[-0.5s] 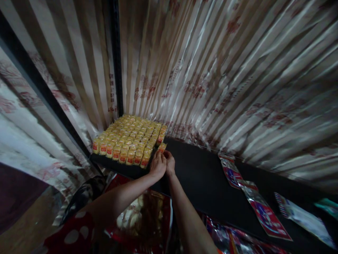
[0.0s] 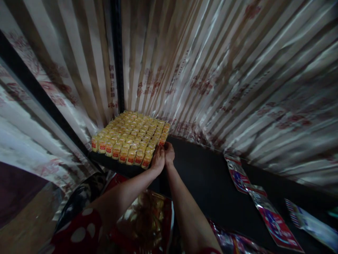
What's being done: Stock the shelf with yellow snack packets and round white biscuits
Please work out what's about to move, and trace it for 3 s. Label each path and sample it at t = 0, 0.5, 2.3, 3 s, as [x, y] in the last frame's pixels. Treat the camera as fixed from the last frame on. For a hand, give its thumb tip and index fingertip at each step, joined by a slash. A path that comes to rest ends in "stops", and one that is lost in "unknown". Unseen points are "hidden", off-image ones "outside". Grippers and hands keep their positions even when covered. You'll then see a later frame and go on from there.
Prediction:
yellow snack packet: hidden hidden [140, 196] [157, 187]
left hand: [163, 151]/[164, 145] [163, 153]/[163, 148] [137, 194]/[139, 190] [150, 193]/[150, 189]

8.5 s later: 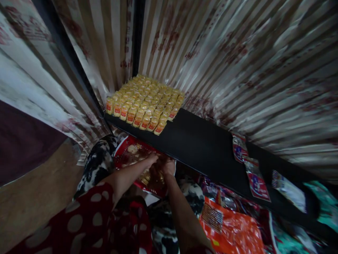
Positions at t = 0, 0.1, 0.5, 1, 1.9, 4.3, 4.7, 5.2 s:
yellow snack packet: hidden hidden hidden [157, 161] [178, 137] [171, 117] stops
left hand: [159, 158]/[159, 155] [161, 157]/[161, 155] [158, 152]/[158, 154] [154, 162]/[155, 160] [174, 147]/[172, 140] unknown
right hand: [164, 163]/[166, 159] [164, 162]/[164, 159] [162, 161]/[161, 158] [164, 166]/[164, 164] [178, 142]/[180, 139] [160, 164]/[161, 162] unknown

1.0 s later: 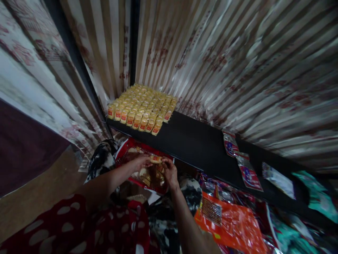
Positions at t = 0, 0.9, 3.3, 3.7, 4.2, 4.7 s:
yellow snack packet: [156, 160] [174, 136] [167, 119] stops
yellow snack packet: hidden hidden hidden hidden [154, 161] [150, 155]
left hand: [153, 160]/[154, 158] [170, 144]/[168, 139] unknown
right hand: [163, 163]/[163, 161] [173, 140]/[175, 138] [160, 164]/[161, 162] unknown

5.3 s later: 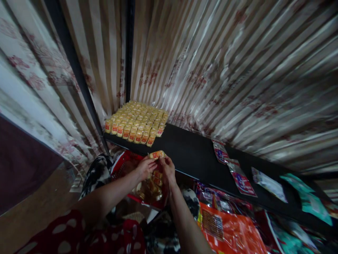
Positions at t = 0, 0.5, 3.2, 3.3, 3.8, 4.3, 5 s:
yellow snack packet: [156, 155] [162, 140] [159, 135] [159, 135] [159, 135] [159, 135] hidden
yellow snack packet: hidden hidden [144, 179] [145, 177] [156, 159] [162, 147] [159, 136]
left hand: [155, 160]/[153, 156] [159, 153]/[160, 150] [142, 174]/[146, 173] [145, 171]/[149, 169] [150, 157]/[149, 157] [154, 151]/[155, 152] [160, 147]/[160, 142]
right hand: [161, 157]/[162, 156] [164, 140]/[166, 137] [144, 179]/[143, 178] [145, 178]/[144, 176] [161, 163]/[159, 160] [164, 148]/[165, 147] [161, 138]/[162, 137]

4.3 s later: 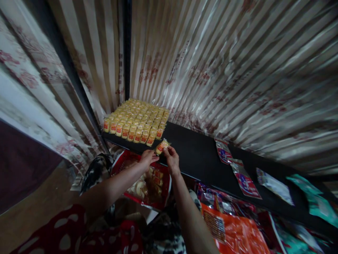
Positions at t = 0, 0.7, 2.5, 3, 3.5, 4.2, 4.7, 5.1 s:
yellow snack packet: [162, 147] [159, 137] stops
yellow snack packet: hidden hidden hidden [153, 168] [152, 164] [159, 155] [160, 149] [161, 142]
left hand: [154, 151]/[155, 152] [160, 147]/[161, 141] unknown
right hand: [165, 148]/[165, 146] [161, 138]/[163, 136] [147, 186]/[147, 181] [150, 168]/[154, 167] [155, 162]/[156, 160] [164, 157]/[165, 153] [160, 155]/[161, 151] [160, 146]/[160, 144]

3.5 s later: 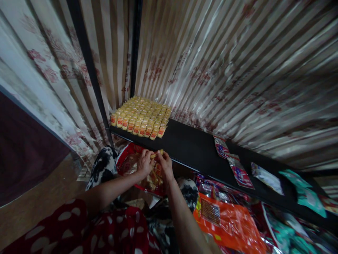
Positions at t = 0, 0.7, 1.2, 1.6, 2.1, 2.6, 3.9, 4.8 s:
yellow snack packet: [156, 154] [161, 148] [162, 142] [163, 137] [161, 134] stops
left hand: [151, 160]/[154, 155] [155, 151]/[158, 147] [158, 144]/[164, 141] [158, 149]/[164, 141] [157, 148]/[163, 138] [159, 145]/[162, 137] [161, 144]/[161, 138] [163, 145]/[164, 138]
right hand: [159, 152]/[159, 151] [167, 149]/[167, 145] [164, 146]/[164, 144] [163, 140]/[163, 138] [162, 138]/[163, 137] [166, 134]/[166, 132] [174, 118]/[169, 114] [174, 117]/[169, 113]

